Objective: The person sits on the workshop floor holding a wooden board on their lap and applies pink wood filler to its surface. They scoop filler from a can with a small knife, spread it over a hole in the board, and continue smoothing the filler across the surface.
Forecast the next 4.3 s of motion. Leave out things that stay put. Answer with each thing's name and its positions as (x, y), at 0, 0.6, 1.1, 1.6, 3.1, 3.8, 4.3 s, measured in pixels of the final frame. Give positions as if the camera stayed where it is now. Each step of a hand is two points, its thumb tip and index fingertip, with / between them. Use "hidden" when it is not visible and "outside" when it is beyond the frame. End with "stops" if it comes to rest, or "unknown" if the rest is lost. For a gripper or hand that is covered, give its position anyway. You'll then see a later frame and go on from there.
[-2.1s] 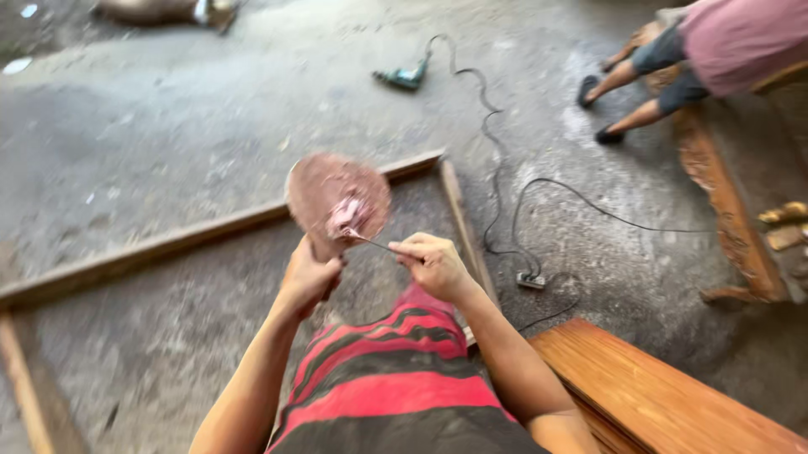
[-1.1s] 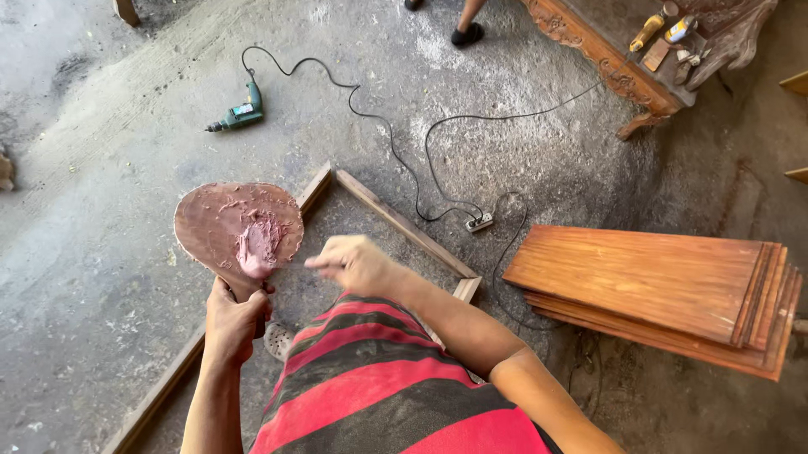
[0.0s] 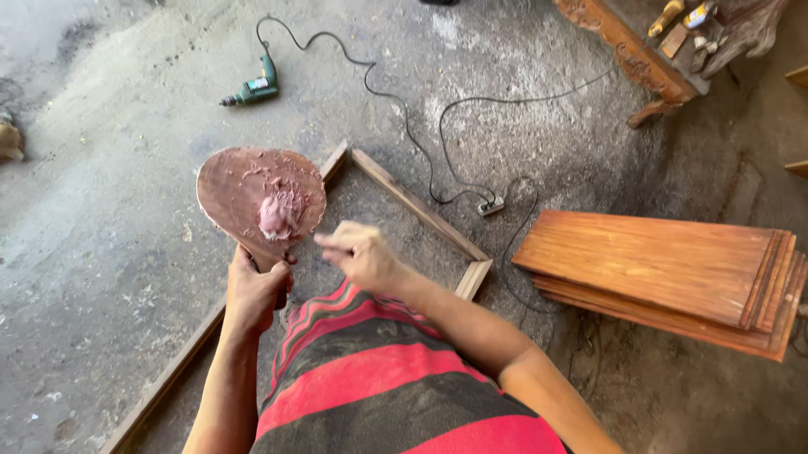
small knife: (312, 236) (323, 237) (342, 202) (314, 239) (334, 227) (318, 241) (324, 239)
left hand: (282, 265)/(270, 246) (282, 273)/(271, 248) (290, 260)/(280, 233) (290, 263)/(276, 238) (285, 265)/(269, 241) (290, 258)/(269, 234) (298, 264)/(283, 241)
right hand: (332, 247)/(323, 232) (337, 252)/(327, 236) (350, 218)/(338, 209) (343, 244)/(330, 229) (345, 232)/(345, 236) (335, 243)/(339, 245) (340, 236)/(342, 237)

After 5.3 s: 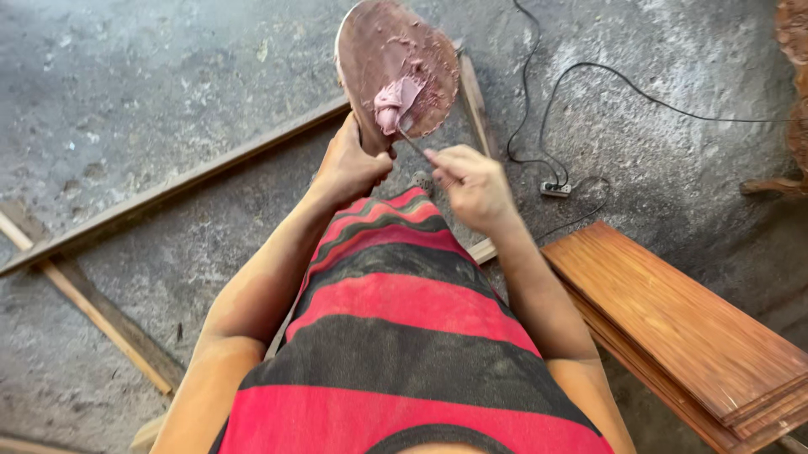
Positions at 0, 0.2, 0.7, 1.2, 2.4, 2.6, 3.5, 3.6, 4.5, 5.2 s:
wooden mixing paddle with pink filler: (396, 72) (416, 77) (401, 79) (418, 84) (420, 92) (407, 78) (428, 70) (423, 70) (417, 79) (428, 81)
small knife: (418, 148) (458, 108) (438, 149) (439, 139) (469, 117) (437, 147) (470, 119) (447, 132) (425, 157) (472, 131)
left hand: (389, 156)/(382, 122) (393, 156)/(387, 127) (389, 157)/(384, 131) (394, 164)/(391, 132) (397, 162)/(398, 135) (392, 156)/(390, 124) (408, 154)/(406, 122) stops
right hand: (444, 161)/(435, 142) (473, 143)/(463, 122) (458, 153)/(449, 143) (469, 165)/(459, 150) (474, 145)/(464, 133) (460, 155)/(455, 145) (478, 145)/(479, 130) (464, 152)/(465, 138) (450, 170)/(445, 155) (487, 149)/(479, 138)

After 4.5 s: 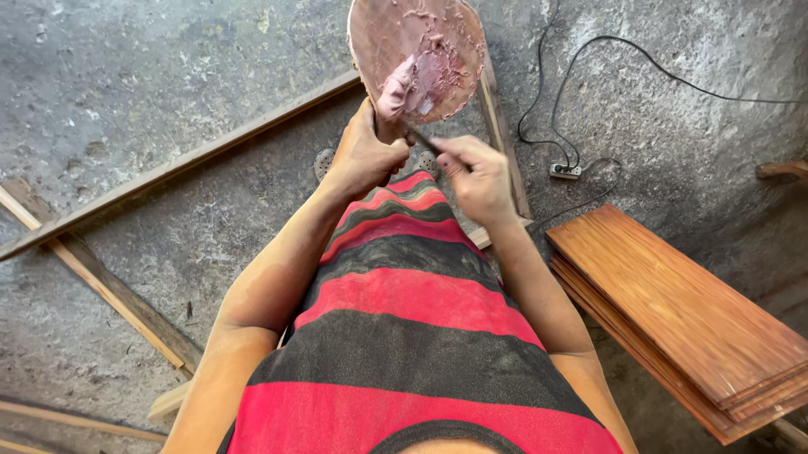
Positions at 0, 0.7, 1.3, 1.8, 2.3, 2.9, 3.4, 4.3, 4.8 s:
wooden mixing paddle with pink filler: (415, 55) (427, 59) (426, 62) (425, 56) (420, 60) (401, 51) (408, 42) (394, 52) (411, 59)
small knife: (423, 140) (471, 114) (467, 111) (450, 104) (471, 94) (463, 136) (443, 107) (454, 121) (458, 107)
left hand: (404, 143)/(398, 103) (406, 142)/(403, 104) (405, 143)/(404, 105) (406, 142)/(404, 108) (402, 138)/(403, 103) (385, 113)/(390, 96) (401, 107)/(410, 95) (395, 113)/(402, 100) (401, 122)/(413, 108)
right hand: (448, 154)/(444, 138) (486, 133)/(479, 122) (481, 138)/(473, 120) (460, 146)/(458, 120) (493, 134)/(497, 101) (468, 166)/(478, 132) (452, 137)/(453, 112) (465, 163)/(465, 131) (464, 133)/(464, 116)

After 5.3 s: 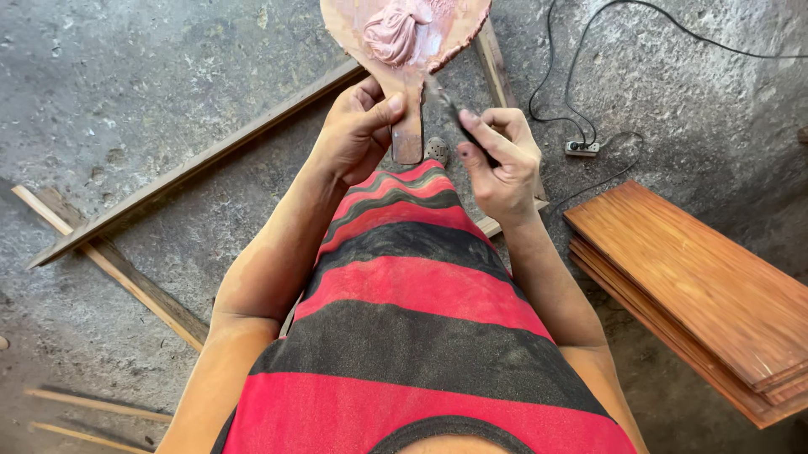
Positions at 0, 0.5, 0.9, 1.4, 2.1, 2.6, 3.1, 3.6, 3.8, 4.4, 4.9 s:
wooden mixing paddle with pink filler: (404, 21) (404, 26) (421, 46) (420, 38) (407, 34) (415, 39) (423, 45) (428, 48) (439, 57) (441, 54) (445, 62)
small knife: (457, 117) (460, 130) (445, 133) (453, 130) (495, 143) (461, 140) (462, 142) (462, 144) (498, 115) (461, 131) (484, 114)
left hand: (397, 99)/(410, 77) (392, 107)/(406, 81) (401, 123)/(417, 100) (396, 122)/(412, 98) (389, 124)/(404, 94) (402, 130)/(412, 97) (396, 131)/(414, 103) (396, 133)/(416, 114) (416, 144)/(424, 119) (425, 144)/(429, 122) (429, 152)/(433, 133)
right hand: (466, 142)/(467, 116) (485, 149)/(479, 130) (467, 150)/(462, 135) (481, 161)/(482, 137) (516, 159)/(507, 133) (492, 161)/(487, 131) (491, 164)/(483, 138) (489, 161)/(483, 139) (513, 144)/(510, 115) (479, 154)/(474, 121) (508, 130)/(495, 116)

